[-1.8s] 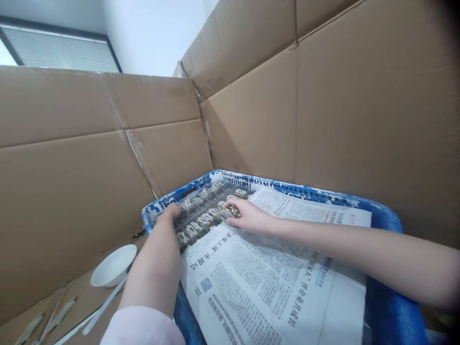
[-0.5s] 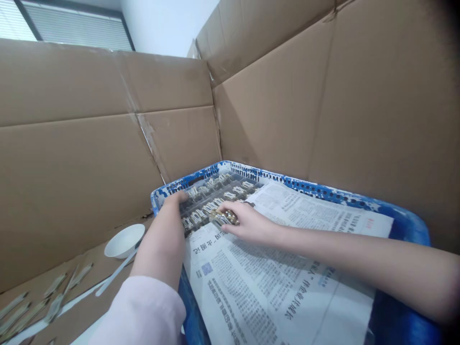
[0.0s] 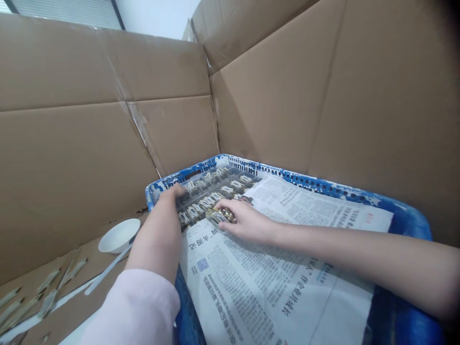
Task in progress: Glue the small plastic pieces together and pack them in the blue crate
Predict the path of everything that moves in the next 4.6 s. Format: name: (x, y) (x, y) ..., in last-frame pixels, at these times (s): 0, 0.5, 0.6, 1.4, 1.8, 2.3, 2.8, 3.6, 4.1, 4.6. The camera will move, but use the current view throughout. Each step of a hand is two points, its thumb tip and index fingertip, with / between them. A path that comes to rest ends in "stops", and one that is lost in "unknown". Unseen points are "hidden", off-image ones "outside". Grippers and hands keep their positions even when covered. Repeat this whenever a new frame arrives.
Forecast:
bunch of small gold-and-white plastic pieces: (221, 216) (222, 217) (222, 217) (221, 219) (223, 209) (228, 212) (198, 217) outside outside outside
small bunch of gold-and-white plastic pieces: (185, 190) (187, 189) (187, 189) (184, 187) (175, 180) (28, 185) outside outside outside outside
left hand: (186, 190)/(183, 190) (186, 190)/(183, 190) (186, 189)/(182, 190) (183, 190)/(180, 191) (175, 176)/(171, 176) (28, 191)/(32, 186) outside outside outside outside
right hand: (221, 225)/(215, 213) (221, 226)/(215, 213) (221, 226)/(215, 214) (220, 227)/(214, 214) (222, 217)/(216, 205) (216, 225)/(214, 215) (171, 244)/(173, 219) outside outside outside

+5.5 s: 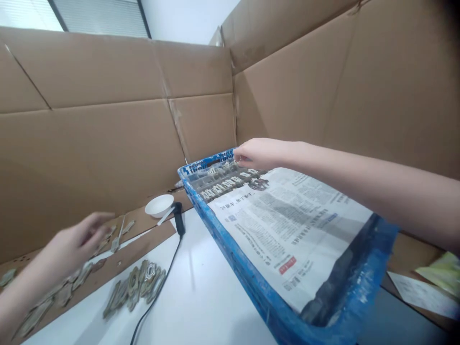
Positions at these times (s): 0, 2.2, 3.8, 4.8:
left hand: (112, 227)/(115, 222) (215, 172)/(213, 167) (212, 172)/(213, 170) (209, 167)/(211, 165)
right hand: (241, 163)/(243, 164) (215, 172)/(216, 168) (212, 170)/(215, 170) (212, 169)/(214, 168)

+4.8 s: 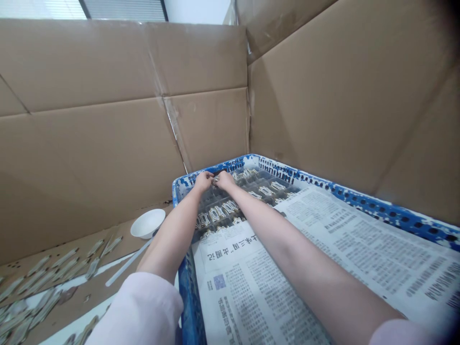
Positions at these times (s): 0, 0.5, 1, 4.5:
handful of gold-and-white plastic pieces: (214, 180) (212, 178) (213, 177) outside
left hand: (211, 179)/(214, 176) (209, 175)/(212, 173) (214, 175)/(216, 173) outside/(67, 342)

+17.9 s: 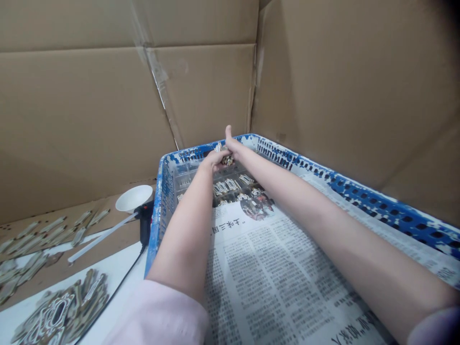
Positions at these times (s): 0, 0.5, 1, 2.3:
stack of gold-and-white plastic pieces: (224, 156) (219, 153) (209, 160) (210, 160)
left hand: (234, 152)/(232, 151) (225, 149)/(222, 149) (214, 155)/(210, 155) (215, 156)/(212, 156)

